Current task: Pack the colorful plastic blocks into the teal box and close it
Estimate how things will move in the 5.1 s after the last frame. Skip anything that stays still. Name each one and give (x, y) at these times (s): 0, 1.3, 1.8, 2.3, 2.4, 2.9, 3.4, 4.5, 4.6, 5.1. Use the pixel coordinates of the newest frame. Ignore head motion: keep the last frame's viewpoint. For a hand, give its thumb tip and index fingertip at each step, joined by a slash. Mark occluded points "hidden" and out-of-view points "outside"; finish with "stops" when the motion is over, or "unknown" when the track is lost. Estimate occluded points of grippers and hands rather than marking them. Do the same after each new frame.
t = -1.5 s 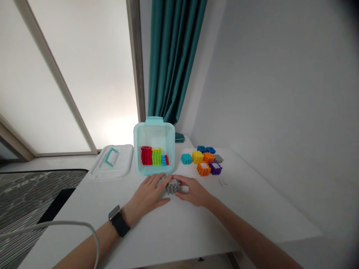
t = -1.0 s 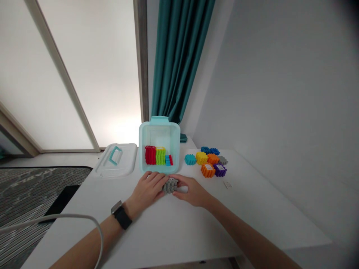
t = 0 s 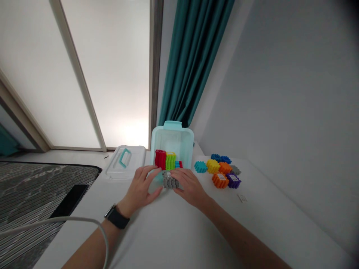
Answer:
stack of gray plastic blocks: (171, 180) (161, 147) stops
stack of orange plastic blocks: (220, 180) (220, 180) (220, 180) (220, 180) (220, 180) (220, 180) (220, 180) (221, 180) (221, 180) (212, 189)
left hand: (160, 184)/(161, 170) (151, 172)/(150, 161) (151, 173)/(150, 161) (151, 172)/(149, 161) (151, 172)/(149, 161) (151, 172)/(149, 161) (147, 169)/(146, 159) (217, 183)/(218, 173) (219, 183)/(220, 175) (209, 197)/(210, 177)
right hand: (175, 185)/(169, 177) (159, 153)/(158, 143) (160, 152)/(157, 143) (166, 139)/(159, 141) (165, 139)/(158, 141) (174, 146)/(170, 144) (195, 177)/(188, 167) (233, 188)/(229, 182) (232, 187)/(227, 181) (224, 202)/(219, 190)

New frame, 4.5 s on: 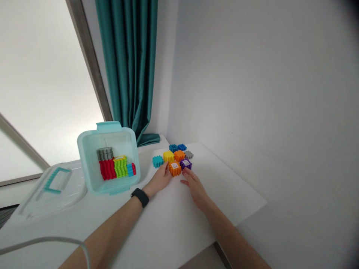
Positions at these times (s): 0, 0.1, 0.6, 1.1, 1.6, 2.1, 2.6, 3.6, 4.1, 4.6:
stack of orange plastic blocks: (175, 169) (175, 169) (166, 181) (163, 184) stops
left hand: (172, 173)/(173, 163) (174, 173)/(175, 164) (165, 190)/(164, 170) (163, 193)/(164, 175) (165, 192)/(167, 172) (165, 196)/(162, 169) (156, 178)/(159, 177) (159, 167)/(164, 170) (163, 191)/(161, 181) (162, 192)/(161, 186)
right hand: (183, 173)/(182, 168) (182, 173)/(181, 168) (175, 191)/(172, 180) (175, 189)/(170, 175) (176, 184)/(171, 176) (172, 188)/(165, 183) (172, 176)/(169, 170) (169, 171)/(167, 174) (173, 192)/(171, 179) (169, 193)/(167, 184)

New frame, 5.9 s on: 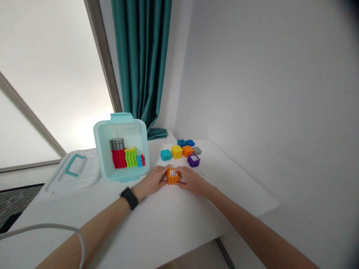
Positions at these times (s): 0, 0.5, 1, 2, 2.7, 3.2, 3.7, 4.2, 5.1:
stack of orange plastic blocks: (173, 176) (167, 182) (132, 187) (108, 183) (106, 143) (114, 145) (119, 144) stops
left hand: (169, 184)/(173, 168) (162, 191)/(166, 170) (142, 194)/(141, 171) (124, 185)/(125, 169) (104, 167)/(100, 155) (104, 168)/(105, 160) stops
right hand: (178, 184)/(174, 176) (175, 191)/(170, 179) (152, 195)/(148, 180) (136, 183)/(124, 172) (130, 151)/(123, 137) (133, 148)/(129, 139) (134, 150)/(132, 138) (125, 153)/(135, 135) (128, 150)/(135, 135)

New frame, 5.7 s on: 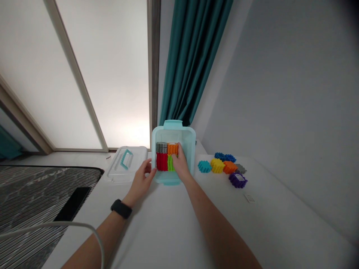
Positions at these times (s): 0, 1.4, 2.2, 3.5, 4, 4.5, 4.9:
stack of teal plastic blocks: (204, 166) (204, 166) (204, 166) (204, 166) (204, 166) (202, 167) (204, 192)
left hand: (156, 169)/(153, 161) (154, 170)/(152, 161) (157, 173)/(161, 172) (157, 175)/(154, 165) stops
right hand: (172, 154)/(178, 143) (174, 164)/(179, 153) (185, 182)/(178, 168) (198, 183)/(194, 174) (207, 175)/(196, 160) (206, 175)/(202, 170) (207, 201)/(200, 191)

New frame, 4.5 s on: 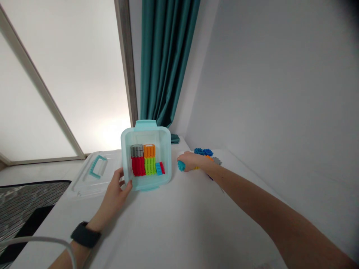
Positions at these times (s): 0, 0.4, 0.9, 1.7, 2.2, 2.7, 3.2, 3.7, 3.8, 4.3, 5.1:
stack of teal plastic blocks: (182, 164) (182, 189) (167, 207) (143, 186) (142, 188) (141, 187) (142, 167) (137, 145) stops
teal plastic box: (146, 157) (146, 158) (147, 160) (146, 164) stops
left hand: (132, 180)/(129, 170) (132, 181)/(129, 170) (131, 184)/(130, 171) (129, 190)/(129, 174) stops
right hand: (185, 171)/(181, 167) (186, 198)/(179, 189) (172, 218)/(164, 207) (147, 197)/(146, 192) (144, 200)/(140, 184) (146, 193)/(138, 184) (146, 173)/(138, 164) (140, 150)/(137, 139) (139, 150)/(137, 138) (134, 155)/(138, 139) (137, 153)/(139, 142)

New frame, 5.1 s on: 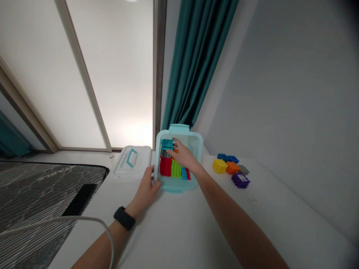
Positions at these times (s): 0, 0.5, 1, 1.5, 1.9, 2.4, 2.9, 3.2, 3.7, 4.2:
left hand: (159, 180)/(160, 167) (159, 180)/(160, 167) (159, 180)/(160, 168) (159, 181)/(160, 168) (159, 181)/(160, 168) (160, 181)/(160, 168) (161, 181)/(160, 166) (181, 195)/(188, 189) stops
right hand: (167, 150)/(169, 141) (167, 149)/(170, 139) (168, 148)/(169, 139) (173, 149)/(173, 138) (174, 150)/(170, 142) (202, 176)/(202, 170) (194, 186)/(193, 180) (195, 185)/(194, 180) (225, 194)/(223, 185) (238, 186)/(245, 181)

